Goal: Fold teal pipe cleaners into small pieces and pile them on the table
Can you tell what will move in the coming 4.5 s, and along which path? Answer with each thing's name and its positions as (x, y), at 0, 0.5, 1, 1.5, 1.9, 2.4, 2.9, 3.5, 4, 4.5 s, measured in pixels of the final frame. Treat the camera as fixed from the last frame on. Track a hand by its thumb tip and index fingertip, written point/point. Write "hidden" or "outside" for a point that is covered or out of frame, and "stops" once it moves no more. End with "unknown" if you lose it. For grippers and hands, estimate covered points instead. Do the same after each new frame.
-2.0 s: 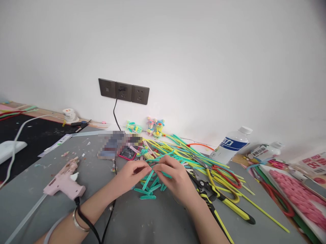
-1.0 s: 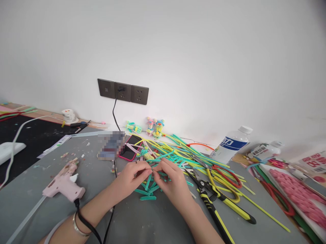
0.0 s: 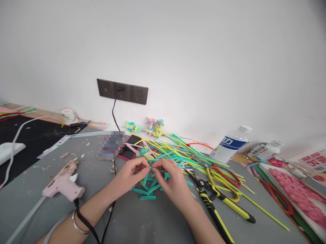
teal pipe cleaner: (150, 168) (146, 168) (146, 166) (146, 166) (147, 165) (149, 174) (148, 177) (153, 166) (156, 166) (152, 199)
left hand: (150, 167)/(146, 173) (147, 162)/(143, 170) (143, 158)/(141, 166) (143, 158)/(141, 165) (143, 160)/(144, 162) (147, 169)/(148, 168) (147, 172)/(147, 171) (146, 159)/(144, 161) (153, 169)/(147, 172) (154, 196)/(151, 198)
right hand: (156, 168)/(153, 172) (152, 170)/(148, 171) (148, 171)/(151, 177) (148, 172)/(152, 177) (151, 171)/(153, 179) (151, 182)/(157, 188) (151, 185)/(154, 190) (154, 168)/(153, 169) (160, 162)/(159, 166) (151, 190)/(152, 193)

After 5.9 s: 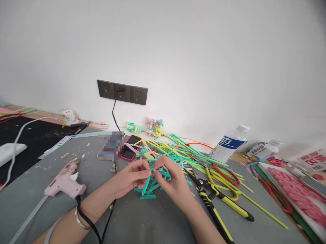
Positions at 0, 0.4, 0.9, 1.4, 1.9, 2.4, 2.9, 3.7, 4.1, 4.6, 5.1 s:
teal pipe cleaner: (149, 178) (148, 176) (149, 173) (151, 170) (152, 169) (151, 171) (150, 168) (150, 166) (151, 166) (153, 165) (153, 163)
left hand: (153, 172)/(145, 176) (152, 168)/(144, 174) (151, 163)/(146, 171) (151, 165)/(148, 167) (149, 165)/(147, 165) (149, 164)/(146, 165) (151, 163)/(142, 168) (148, 166)/(149, 170) (149, 168)/(150, 167) (149, 167)/(147, 171) (151, 169)/(148, 170)
right hand: (155, 169)/(156, 174) (155, 169)/(156, 176) (153, 171)/(148, 170) (153, 166)/(150, 170) (152, 166)/(152, 170) (154, 167)/(153, 172) (155, 166)/(153, 173) (151, 167)/(150, 170) (153, 165)/(152, 167) (153, 166)/(152, 164) (153, 165)/(154, 165)

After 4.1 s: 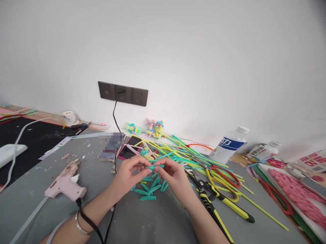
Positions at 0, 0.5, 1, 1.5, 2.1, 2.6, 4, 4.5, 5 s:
left hand: (150, 169)/(150, 169) (150, 168)/(148, 172) (152, 171)/(149, 171) (152, 171)/(146, 177) (152, 170)/(150, 175) (152, 170)/(149, 173) (155, 174)/(154, 179) (152, 173)/(148, 177) (152, 172)/(150, 174)

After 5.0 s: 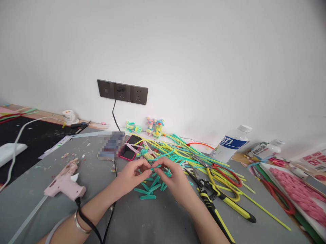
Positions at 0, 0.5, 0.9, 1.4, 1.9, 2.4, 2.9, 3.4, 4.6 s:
teal pipe cleaner: hidden hidden (153, 166) (155, 163) (151, 166) (151, 167) (153, 167) (153, 168) (158, 160)
long doubled teal pipe cleaner: hidden hidden hidden (167, 176) (171, 201) stops
left hand: (152, 171)/(150, 173) (149, 169)/(147, 175) (145, 163)/(146, 168) (149, 166)/(151, 167) (149, 168)/(152, 167) (150, 170)/(153, 169) (150, 168)/(151, 170) (150, 168)/(151, 169) (146, 160)/(146, 162)
right hand: (156, 168)/(153, 170) (155, 170)/(152, 170) (165, 168)/(157, 169) (167, 157)/(164, 159) (158, 166)/(156, 171) (158, 167)/(155, 172) (158, 169)/(157, 175) (159, 170)/(157, 174) (160, 160)/(155, 165)

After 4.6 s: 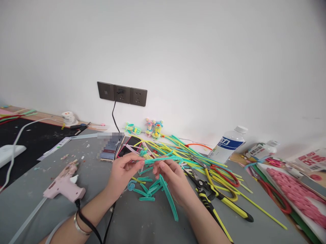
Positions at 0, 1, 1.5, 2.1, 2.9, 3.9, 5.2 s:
teal pipe cleaner: (157, 161) (160, 162) (160, 162) (162, 169) (157, 171) (153, 173) (151, 167)
left hand: (145, 161)/(145, 163) (146, 167)/(148, 169) (146, 167)/(149, 170) (148, 171)/(152, 172) (151, 170)/(150, 177) (148, 163)/(146, 170) (148, 164)/(146, 167)
right hand: (159, 161)/(155, 166) (157, 162)/(157, 164) (157, 162)/(157, 165) (157, 169)/(158, 172) (157, 170)/(155, 174) (153, 175)/(150, 175) (156, 166)/(155, 168)

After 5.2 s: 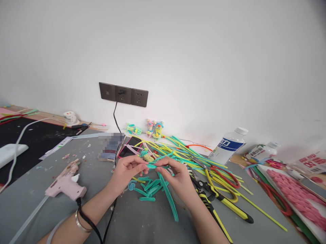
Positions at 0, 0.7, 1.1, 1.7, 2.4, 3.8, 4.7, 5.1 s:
teal pipe cleaner: (152, 167) (154, 163) (157, 167) (153, 188) (153, 184) (150, 189) (150, 178) (150, 177)
left hand: (149, 164)/(147, 167) (145, 160)/(143, 162) (153, 170)/(150, 175) (155, 184)/(152, 191) (155, 182)/(154, 190) (155, 182)/(151, 182) (153, 166)/(146, 172) (151, 164)/(145, 172)
right hand: (157, 166)/(155, 168) (156, 168)/(157, 164) (161, 164)/(160, 167) (154, 179)/(154, 184) (155, 174)/(155, 177) (151, 175)/(153, 178) (155, 169)/(153, 173) (155, 173)/(150, 177)

